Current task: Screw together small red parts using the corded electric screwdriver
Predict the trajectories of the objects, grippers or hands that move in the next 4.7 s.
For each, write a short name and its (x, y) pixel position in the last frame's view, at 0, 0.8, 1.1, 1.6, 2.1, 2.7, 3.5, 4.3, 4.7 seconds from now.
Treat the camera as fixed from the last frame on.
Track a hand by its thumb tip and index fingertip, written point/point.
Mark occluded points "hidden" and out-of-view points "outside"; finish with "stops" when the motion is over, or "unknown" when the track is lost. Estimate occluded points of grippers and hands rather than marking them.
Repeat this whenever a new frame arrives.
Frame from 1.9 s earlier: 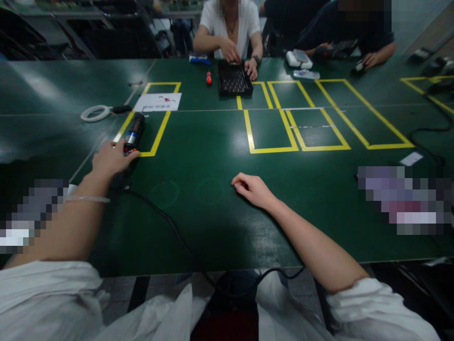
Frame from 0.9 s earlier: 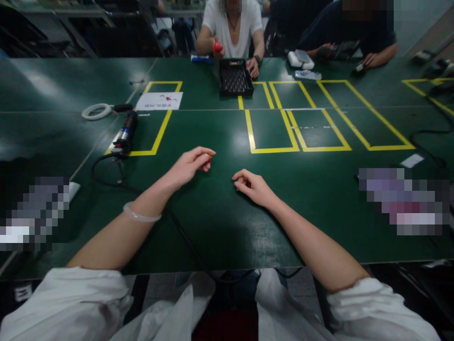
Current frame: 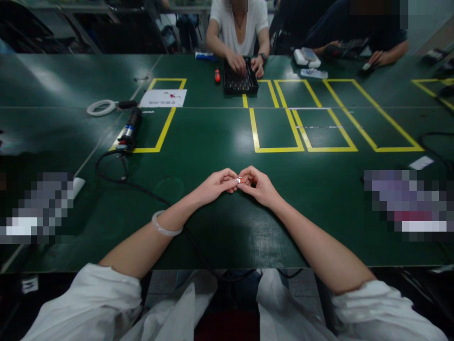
black corded electric screwdriver: (130, 131) (130, 131) (130, 131) (130, 131) (130, 131) (130, 131) (131, 129) (208, 146) (241, 158)
left hand: (240, 181)/(238, 182) (239, 181)/(236, 178) (237, 182)/(237, 177) (237, 182)/(237, 177) (238, 181)/(236, 177) (221, 168)/(223, 156) (136, 150)/(125, 142) (209, 172)/(203, 154) (232, 186)/(233, 165)

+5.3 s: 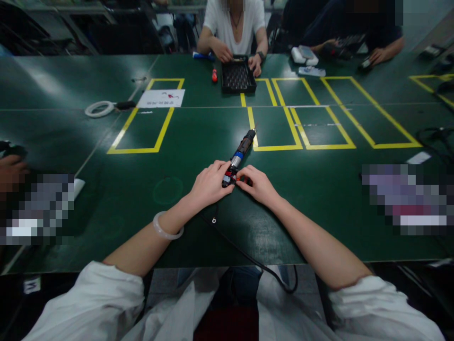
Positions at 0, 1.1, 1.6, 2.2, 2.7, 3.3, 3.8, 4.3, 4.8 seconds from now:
black corded electric screwdriver: (238, 157) (240, 153) (210, 147) (147, 132) (138, 130) stops
left hand: (232, 185)/(233, 165) (232, 179)/(228, 162) (206, 167)/(198, 153) (155, 151)/(140, 145) (146, 148)/(134, 146) (199, 151)/(201, 151) (237, 174)/(242, 169) (237, 175)/(236, 180) (238, 179)/(236, 176)

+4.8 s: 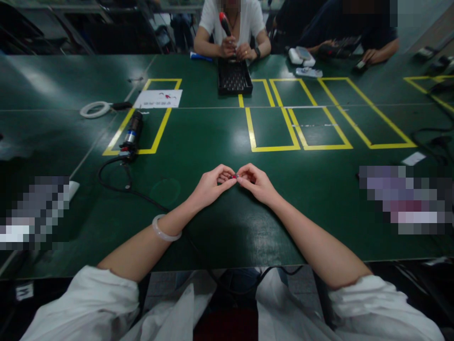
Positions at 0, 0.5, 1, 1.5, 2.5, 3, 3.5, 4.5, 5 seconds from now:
black corded electric screwdriver: (132, 134) (132, 134) (132, 134) (132, 134) (133, 132) (136, 133) (190, 145) (236, 161) (237, 159)
left hand: (237, 180)/(235, 177) (235, 181)/(233, 177) (234, 181)/(234, 177) (229, 172)/(236, 173) (146, 153)/(127, 147) (149, 156)/(134, 151) (196, 169)/(187, 155) (232, 188)/(229, 166) (234, 184)/(229, 164)

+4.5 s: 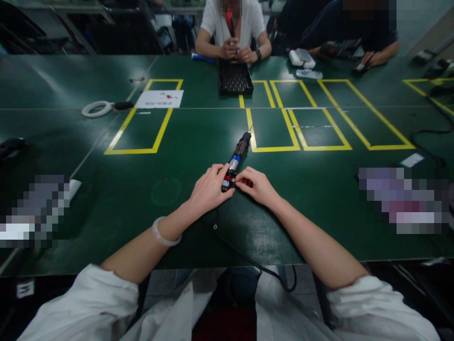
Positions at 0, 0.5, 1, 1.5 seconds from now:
black corded electric screwdriver: (236, 160) (237, 159) (224, 155) (157, 138)
left hand: (232, 188)/(229, 166) (234, 183)/(230, 164) (219, 178)/(213, 158) (162, 156)/(150, 147)

